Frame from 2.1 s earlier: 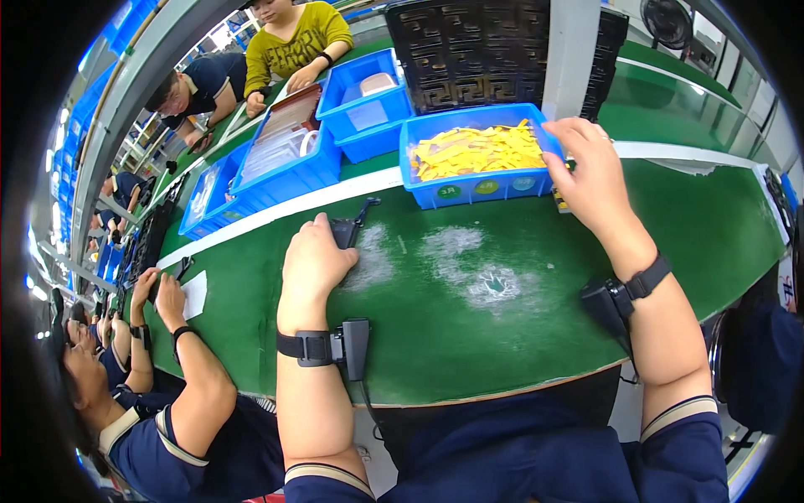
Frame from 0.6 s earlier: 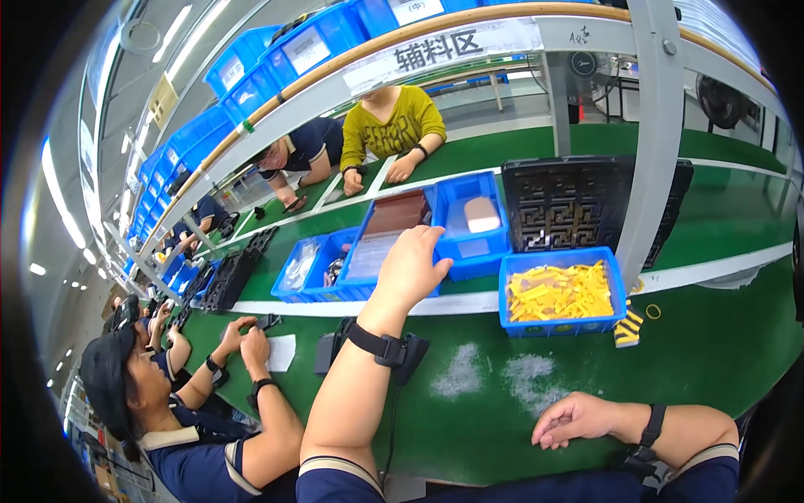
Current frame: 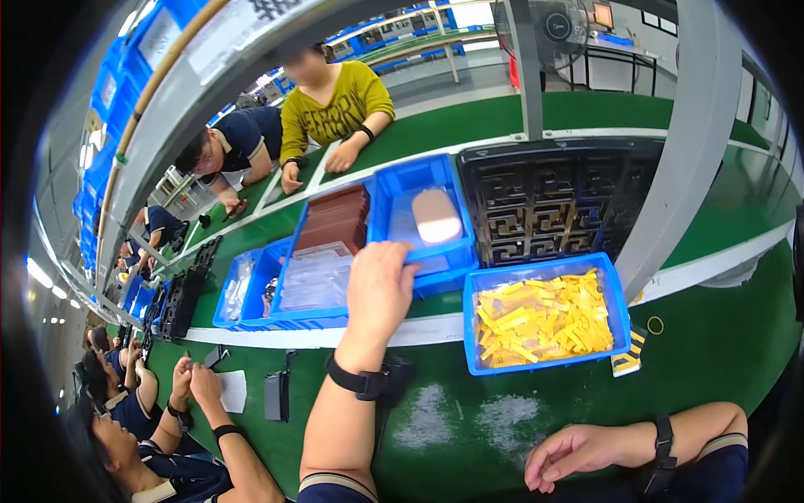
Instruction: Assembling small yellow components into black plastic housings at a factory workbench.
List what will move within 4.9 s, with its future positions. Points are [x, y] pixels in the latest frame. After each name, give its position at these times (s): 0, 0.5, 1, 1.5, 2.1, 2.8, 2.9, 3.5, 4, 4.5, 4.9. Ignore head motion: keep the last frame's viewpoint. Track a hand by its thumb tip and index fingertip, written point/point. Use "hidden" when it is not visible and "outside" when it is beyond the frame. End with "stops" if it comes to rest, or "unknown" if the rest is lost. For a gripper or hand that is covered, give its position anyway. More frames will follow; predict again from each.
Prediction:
small blue bin with pink pad in plastic bag: [422, 216] [334, 219] [328, 225] stops
left hand: [412, 268]/[408, 251] [327, 256]/[318, 240] [439, 236]/[419, 229] [441, 235]/[414, 219] [414, 250]/[415, 221] [400, 257]/[414, 215] [400, 258]/[413, 217] [405, 258]/[416, 232] [401, 254]/[414, 223] [400, 253]/[408, 226] [408, 256]/[421, 230]
right hand: [549, 476]/[526, 481] [543, 481]/[519, 486] [539, 486]/[515, 488] [530, 492]/[508, 494] [525, 495]/[506, 497] [514, 497]/[499, 498] stops

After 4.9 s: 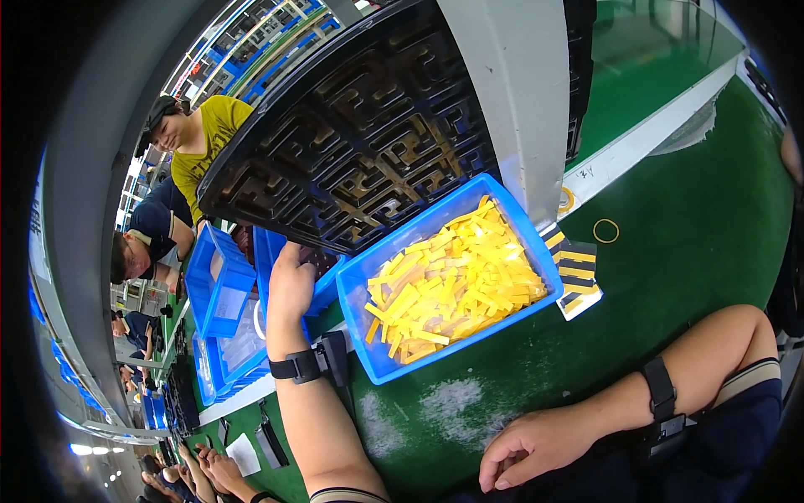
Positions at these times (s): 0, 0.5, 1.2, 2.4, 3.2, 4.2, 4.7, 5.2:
small blue bin with pink pad in plastic bag: [220, 282] [220, 282] [220, 282] [220, 282] [220, 272] [282, 254] [271, 246] [271, 246]
left hand: [305, 267]/[306, 234] [297, 265]/[289, 235] [306, 268]/[309, 232] [310, 268]/[315, 233] [216, 286]/[200, 267] [293, 279]/[283, 264] [291, 289]/[278, 267] unknown

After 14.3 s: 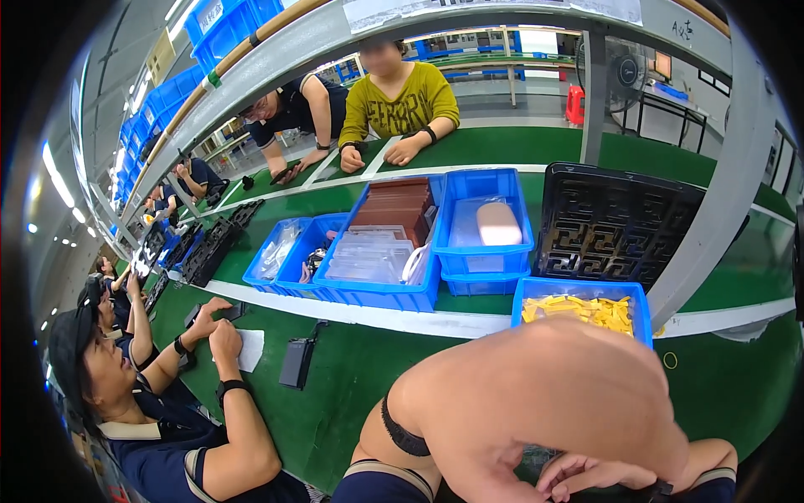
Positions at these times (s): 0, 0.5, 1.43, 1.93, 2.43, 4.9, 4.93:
left hand: outside [341, 380]/[360, 387] [327, 397]/[358, 400] outside/[636, 483] outside/[607, 480] outside outside

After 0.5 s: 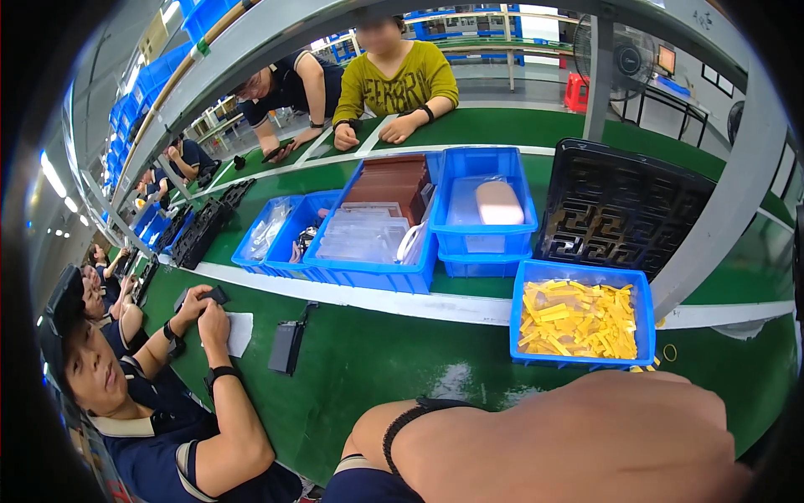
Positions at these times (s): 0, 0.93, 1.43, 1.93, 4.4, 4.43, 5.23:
left hand: [326, 383]/[347, 392] [307, 414]/[344, 417] unknown

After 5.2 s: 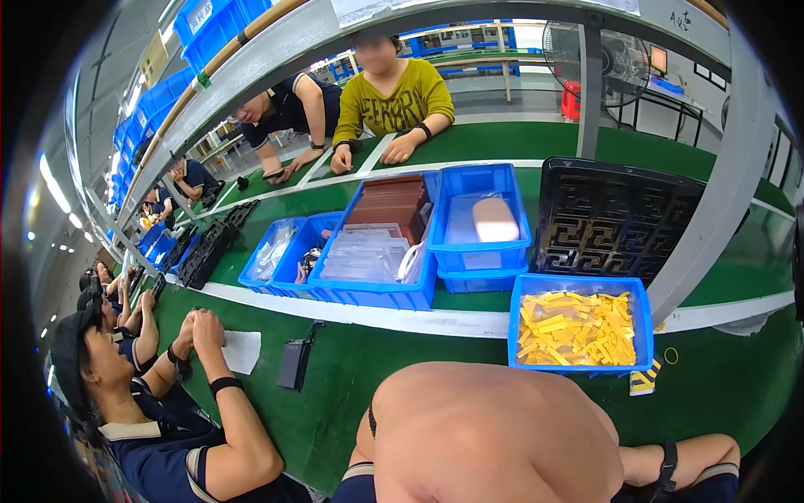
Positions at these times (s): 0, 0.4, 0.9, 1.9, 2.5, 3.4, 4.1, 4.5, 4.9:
left hand: outside outside outside [661, 485]/[591, 478] [624, 491]/[572, 482] [571, 238]/[576, 213] [480, 261]/[465, 242] [474, 283]/[484, 227] [465, 284]/[480, 226]
right hand: [563, 490]/[556, 494] [557, 487]/[543, 486] [559, 493]/[539, 492] [559, 491]/[543, 489] [556, 495]/[540, 495] [545, 488]/[525, 489] [543, 497]/[521, 497] unknown

